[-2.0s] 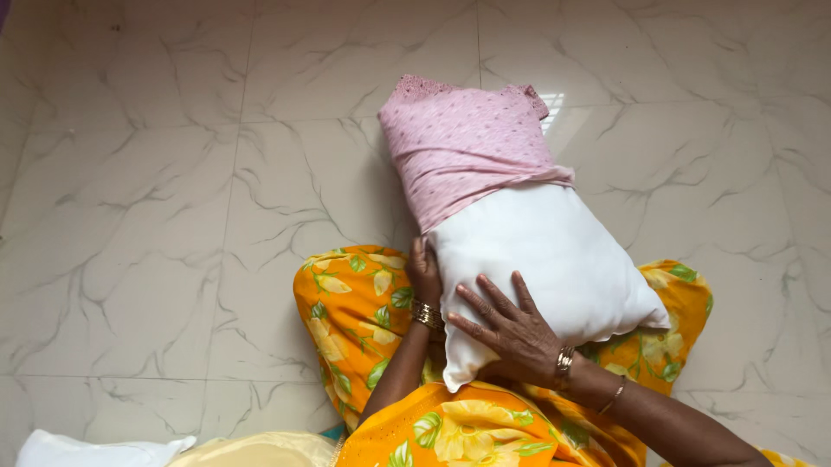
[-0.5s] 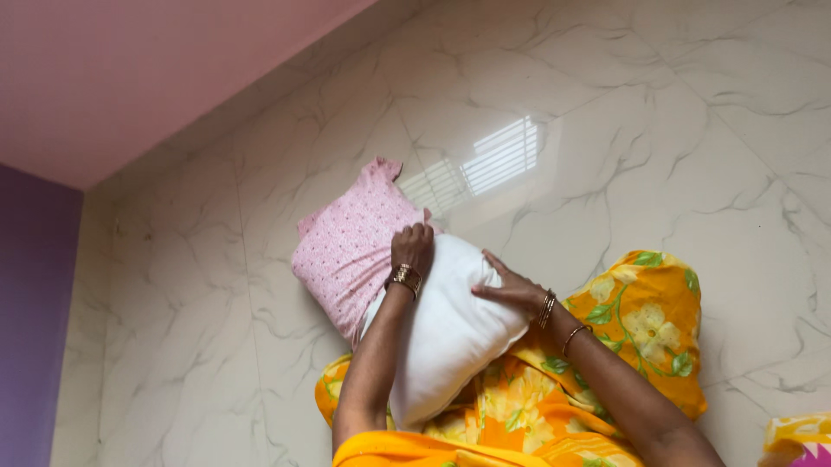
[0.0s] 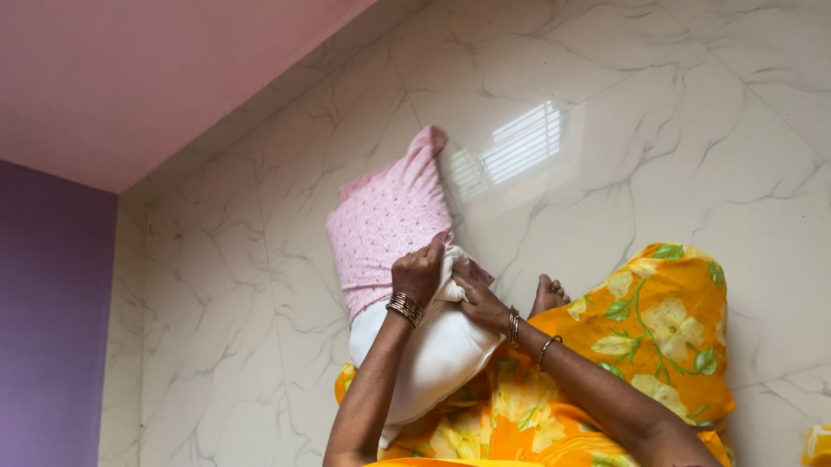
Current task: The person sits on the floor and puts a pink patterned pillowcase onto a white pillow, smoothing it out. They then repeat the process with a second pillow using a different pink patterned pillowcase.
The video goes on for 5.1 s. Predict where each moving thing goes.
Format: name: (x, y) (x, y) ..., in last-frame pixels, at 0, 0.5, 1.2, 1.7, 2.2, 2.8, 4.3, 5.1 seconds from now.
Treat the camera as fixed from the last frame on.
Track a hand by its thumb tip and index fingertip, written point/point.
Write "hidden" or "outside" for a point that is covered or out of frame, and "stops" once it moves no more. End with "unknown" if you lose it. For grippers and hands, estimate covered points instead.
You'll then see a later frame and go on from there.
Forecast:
pink patterned pillowcase: (387, 223) (406, 183) (381, 192) (349, 250) (351, 288) (343, 275) (434, 242) (502, 185)
white pillow: (431, 344) (387, 347) (459, 274) (465, 275) (469, 301) (458, 314) (472, 366) (499, 322)
left hand: (443, 253)/(440, 237) (485, 306)/(486, 296) (382, 295)/(389, 295) (433, 350)/(436, 353) (361, 375)/(355, 366) (446, 231)/(445, 233) (482, 333)/(477, 331) (447, 322)/(415, 280)
right hand: (455, 299)/(442, 273) (467, 292)/(461, 270) (424, 368)/(395, 329) (422, 311)/(408, 292) (427, 364)/(413, 348) (465, 297)/(469, 281) (482, 320)/(483, 308) (563, 238)/(563, 229)

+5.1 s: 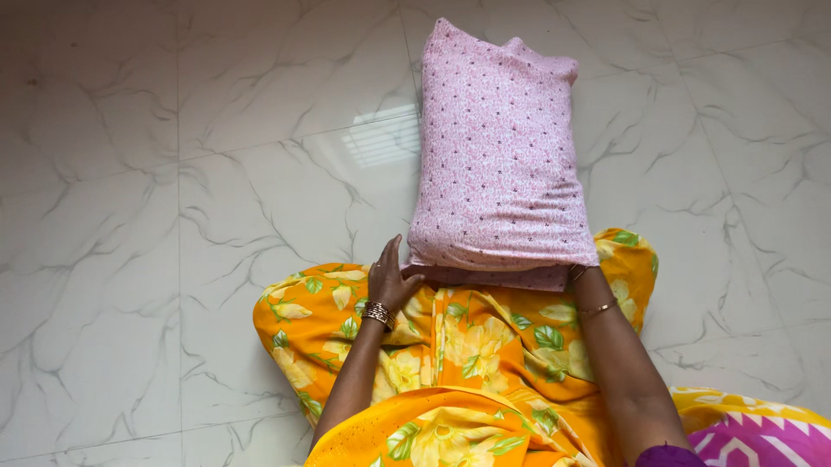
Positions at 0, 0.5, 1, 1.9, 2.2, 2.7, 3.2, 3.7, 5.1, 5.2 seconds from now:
pink patterned pillowcase: (500, 156) (485, 167) (465, 162) (446, 185) (420, 212) (416, 230) (399, 197) (396, 196) (509, 100) (519, 140)
white pillow: (479, 287) (495, 267) (524, 265) (475, 299) (538, 249) (471, 322) (444, 286) (440, 269) outside (552, 53)
left hand: (423, 279)/(400, 231) (390, 260)/(394, 251) (398, 280)/(402, 268) (458, 272)/(460, 267) (454, 326)/(457, 310) (407, 337)/(393, 314) (355, 302)/(358, 294) (341, 290)/(344, 279) outside (243, 11)/outside
right hand: (546, 220)/(545, 211) (550, 238)/(552, 226) (436, 295)/(420, 278) (462, 264)/(463, 261) (427, 239)/(426, 237) (468, 267)/(461, 265) (519, 250)/(509, 223) (509, 206)/(503, 199) outside (658, 75)/(643, 91)

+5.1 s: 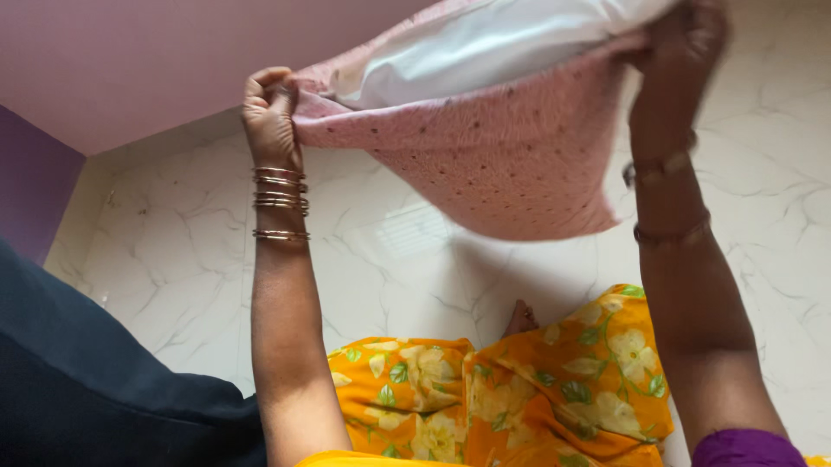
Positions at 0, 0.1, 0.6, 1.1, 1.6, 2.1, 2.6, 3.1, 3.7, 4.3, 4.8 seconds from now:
pink patterned pillowcase: (487, 149) (499, 181) (434, 185) (449, 201) (452, 190) (449, 191) (451, 191) (457, 195) (464, 200) (464, 208) (486, 206)
white pillow: (493, 49) (517, 111) (314, 271) (369, 292) (428, 316) (444, 309) (442, 304) (447, 310) (454, 317) hidden hidden
left hand: (288, 82)/(279, 77) (278, 100)/(264, 90) (339, 278)/(339, 275) (381, 295)/(373, 286) (400, 293)/(400, 279) (439, 308)/(436, 292) (440, 311)/(436, 310) (434, 319)/(434, 311) (468, 344)/(468, 337) (427, 313)/(413, 314) (395, 263)/(387, 262)
right hand: (664, 19)/(645, 35) (604, 121)/(595, 134) (456, 305)/(448, 297) (517, 243)/(497, 220) (451, 254)/(449, 234) (460, 242)/(458, 221) (464, 231)/(459, 215) (445, 293)/(439, 280) (455, 310)/(455, 305) (461, 340)/(461, 323) (512, 315)/(512, 321)

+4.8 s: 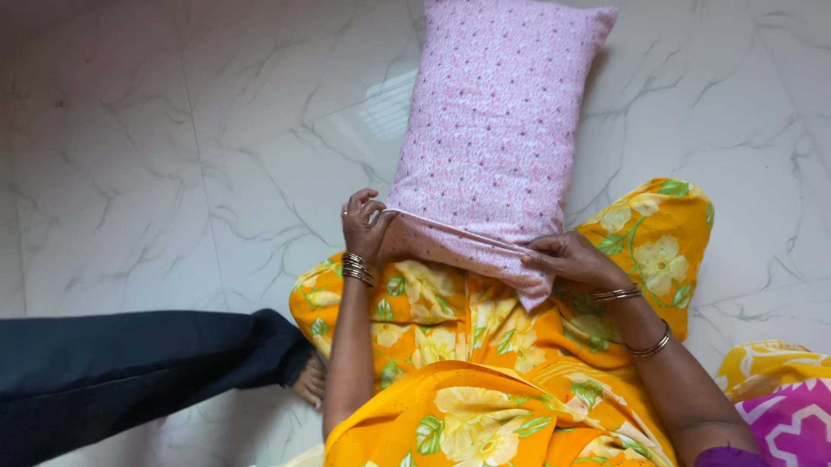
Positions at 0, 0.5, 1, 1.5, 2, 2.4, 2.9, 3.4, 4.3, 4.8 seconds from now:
pink patterned pillowcase: (493, 136) (464, 127) (444, 156) (464, 154) (468, 171) (461, 164) (478, 163) (475, 174) (472, 169) (466, 157)
left hand: (392, 214)/(383, 213) (415, 208)/(413, 206) (495, 267)/(493, 260) (423, 173)/(396, 152) (421, 188)/(399, 161) (413, 183)/(393, 162) (406, 144)/(389, 123) (403, 145)/(387, 122) (403, 147)/(388, 127) (403, 169)/(388, 146)
right hand: (528, 260)/(527, 265) (490, 106)/(491, 94) (483, 213)/(461, 205) (452, 128)/(459, 90) (457, 155)/(471, 113) (456, 157)/(469, 121) (413, 137)/(417, 108) (486, 68)/(497, 47) (527, 104)/(535, 79) (449, 155)/(448, 132)

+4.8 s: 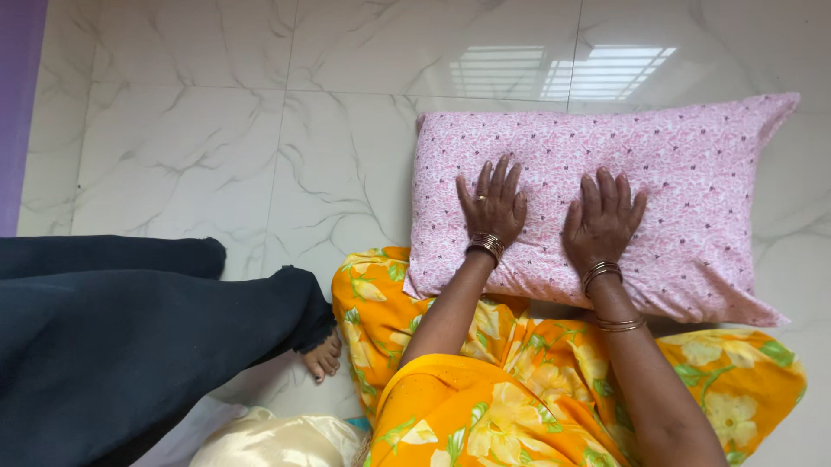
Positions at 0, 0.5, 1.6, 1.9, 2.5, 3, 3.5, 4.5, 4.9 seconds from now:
pink patterned pillowcase: (591, 210) (574, 198) (582, 228) (570, 225) (562, 187) (626, 148) (550, 201) (577, 178) (585, 177)
left hand: (519, 193)/(515, 165) (510, 189)/(505, 162) (485, 180)/(473, 157) (475, 188)/(461, 165) (437, 206)/(423, 209) (445, 188)/(459, 190) (413, 195)/(422, 193) (530, 166)/(521, 136) (529, 170)/(521, 141)
right hand: (575, 201)/(585, 179) (575, 198)/(584, 174) (659, 151)/(682, 136) (662, 173)/(689, 159) (688, 199)/(686, 218) (756, 189)/(757, 161) (722, 213)/(716, 203) (558, 144)/(572, 118) (539, 116)/(550, 93)

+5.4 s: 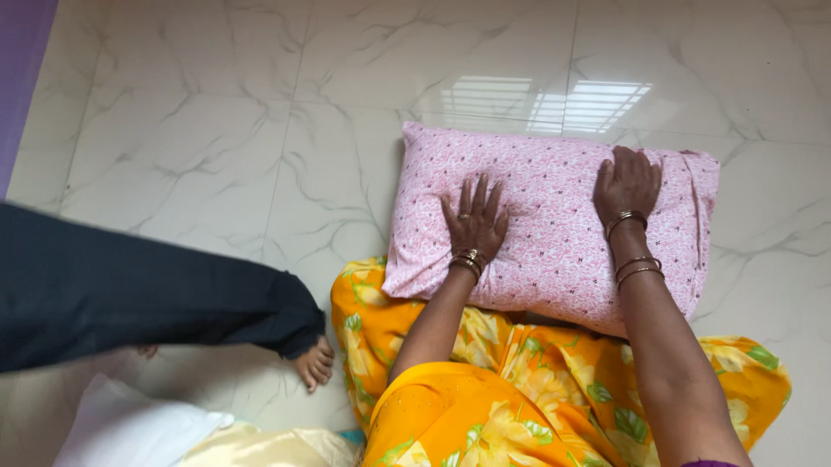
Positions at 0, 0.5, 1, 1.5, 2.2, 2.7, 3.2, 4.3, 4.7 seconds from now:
pink patterned pillowcase: (548, 223) (539, 223) (538, 226) (560, 227) (573, 216) (673, 229) (682, 226) (620, 226) (607, 227)
left hand: (505, 213)/(498, 185) (496, 224)/(482, 195) (490, 231)/(475, 202) (472, 209)/(451, 185) (488, 210)/(466, 183) (577, 226)/(566, 190) (515, 215)/(494, 222) (601, 191)/(588, 162) (585, 198)/(579, 167)
right hand: (606, 162)/(616, 149) (594, 206)/(612, 184) (543, 235)/(562, 207) (522, 209)/(549, 176) (528, 198)/(550, 168) (629, 205)/(666, 180) (609, 203)/(650, 176) (609, 199)/(624, 174) (701, 153)/(735, 135)

